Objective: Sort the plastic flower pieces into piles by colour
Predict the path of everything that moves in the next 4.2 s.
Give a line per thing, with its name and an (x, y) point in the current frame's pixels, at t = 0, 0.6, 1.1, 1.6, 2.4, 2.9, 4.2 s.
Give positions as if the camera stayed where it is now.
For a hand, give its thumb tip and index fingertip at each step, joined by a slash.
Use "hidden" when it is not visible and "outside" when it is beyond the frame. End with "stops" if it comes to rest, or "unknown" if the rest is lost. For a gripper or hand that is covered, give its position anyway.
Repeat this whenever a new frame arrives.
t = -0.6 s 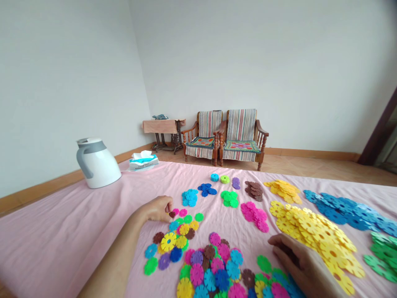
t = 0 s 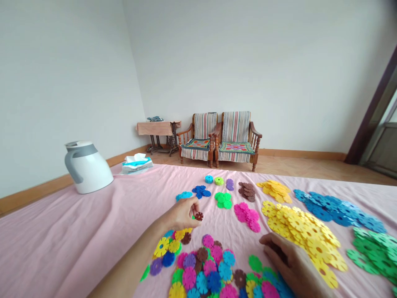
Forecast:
brown flower piece: (198, 216) (237, 191) hidden hidden hidden hidden hidden
brown flower piece: (186, 238) (186, 238) (186, 238) (186, 238) (203, 236) (215, 234) hidden
left hand: (197, 224)/(198, 215) (237, 197)/(236, 191) (234, 194)/(236, 190) (151, 242)/(160, 232) (189, 231)/(191, 238) (211, 229)/(212, 237) (170, 196)/(171, 200)
right hand: (263, 247)/(260, 246) (263, 244)/(259, 247) (264, 245)/(260, 248) (263, 246)/(260, 249) (263, 246)/(259, 248) (235, 239)/(232, 239) (244, 205)/(243, 213)

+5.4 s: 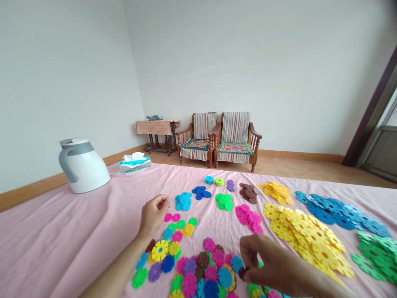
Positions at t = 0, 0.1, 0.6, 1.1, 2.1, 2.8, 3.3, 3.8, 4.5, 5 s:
brown flower piece: (243, 274) (245, 243) (252, 189) hidden hidden hidden hidden hidden hidden hidden
brown flower piece: (219, 248) (219, 248) (219, 248) (219, 248) (219, 251) (236, 226) (255, 190) hidden hidden hidden
heap of mixed-colour flower pieces: (207, 272) (207, 272) (207, 272) (207, 272) (207, 272) (207, 272) (207, 272) (220, 285) (221, 277) (219, 258)
left hand: (171, 199)/(171, 203) (171, 199)/(171, 203) (169, 199)/(170, 204) (171, 200)/(171, 205) (171, 201)/(172, 205) (172, 201)/(172, 206) (173, 201)/(173, 205) (206, 268)/(213, 237) outside/(233, 262) (220, 267)/(223, 233)
right hand: (255, 277)/(252, 271) (251, 243)/(255, 243) (249, 185)/(251, 182) (241, 220)/(237, 221) (222, 257)/(216, 255) (238, 226)/(241, 229) (258, 188)/(256, 190) outside/(247, 260) outside/(229, 266) (237, 260)/(227, 233)

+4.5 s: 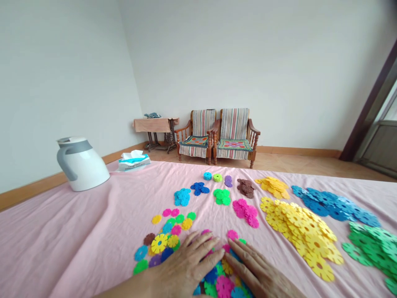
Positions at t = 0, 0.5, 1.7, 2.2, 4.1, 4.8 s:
heap of mixed-colour flower pieces: (217, 267) (215, 248) (214, 237) (196, 238) (199, 236) (201, 236)
left hand: outside/(229, 252) (216, 257)/(219, 226) (225, 253)/(230, 222) (171, 278)/(182, 224) (165, 261)/(172, 218) (186, 205)/(186, 200)
right hand: (242, 292)/(225, 256) (232, 250)/(223, 226) (230, 275)/(220, 231) (218, 296)/(208, 244) (227, 262)/(220, 236) (227, 260)/(220, 236)

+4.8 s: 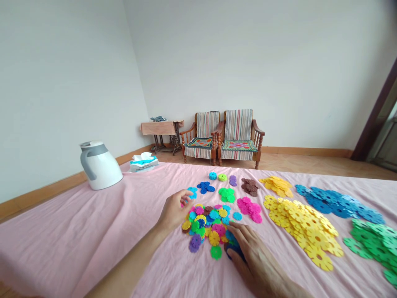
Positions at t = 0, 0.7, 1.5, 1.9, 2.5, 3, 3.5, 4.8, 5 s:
heap of mixed-colour flower pieces: (208, 228) (202, 228) (211, 230) (211, 230) (211, 230) (211, 230) (211, 230) (213, 234) (213, 234)
left hand: (194, 200)/(194, 197) (177, 192)/(180, 194) (180, 193)/(182, 195) (181, 193)/(182, 195) (180, 192)/(182, 195) (181, 193)/(182, 195) (180, 193)/(182, 196) (182, 218)/(194, 219) (185, 213)/(196, 213)
right hand: (231, 249)/(225, 228) (203, 231)/(190, 216) (230, 222)/(218, 209) (313, 200)/(309, 197) (257, 208)/(252, 208) (239, 219)/(235, 218) (244, 212)/(242, 218) (214, 217)/(209, 222) (216, 210)/(209, 210)

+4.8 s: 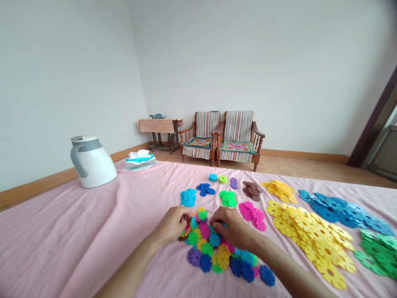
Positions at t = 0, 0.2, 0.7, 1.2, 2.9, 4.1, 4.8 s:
yellow flower piece: hidden hidden hidden (209, 218) (284, 187) hidden hidden
green flower piece: hidden hidden hidden hidden hidden (229, 214) (231, 198)
left hand: (181, 223)/(193, 225) (184, 218)/(196, 218) (175, 206)/(184, 204) (179, 208)/(188, 207) (187, 209)/(196, 208) (185, 208)/(193, 207) (184, 210)/(193, 207)
right hand: (216, 223)/(210, 229) (218, 215)/(210, 215) (201, 214)/(198, 213) (215, 221)/(209, 214) (282, 179)/(285, 177) (234, 220)/(232, 222) (233, 198)/(231, 200)

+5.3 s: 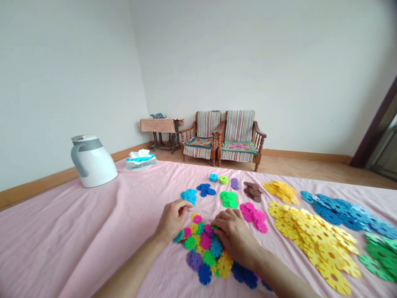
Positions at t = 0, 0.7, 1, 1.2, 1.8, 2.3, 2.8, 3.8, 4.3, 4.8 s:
green flower piece: (214, 227) (231, 191) hidden hidden hidden hidden hidden hidden hidden hidden
light blue flower piece: hidden hidden hidden hidden (231, 211) (214, 226) (185, 195) hidden hidden hidden
yellow flower piece: hidden hidden hidden hidden hidden (166, 229) (166, 229) (167, 227) (231, 218) (251, 239)
left hand: (185, 209)/(193, 208) (185, 210)/(194, 209) (185, 210)/(194, 209) (185, 210)/(194, 210) (185, 210)/(194, 209) (212, 222)/(213, 224) (186, 193)/(185, 198) (166, 231)/(167, 227) (229, 219)/(229, 215) (243, 231)/(242, 230)
right hand: (214, 229)/(211, 232) (231, 189)/(233, 188) (233, 193)/(231, 194) (234, 209)/(228, 209) (236, 208)/(231, 212) (221, 225)/(216, 221) (254, 240)/(249, 237) (256, 244)/(250, 244) (258, 241)/(252, 239) (259, 239)/(257, 248)

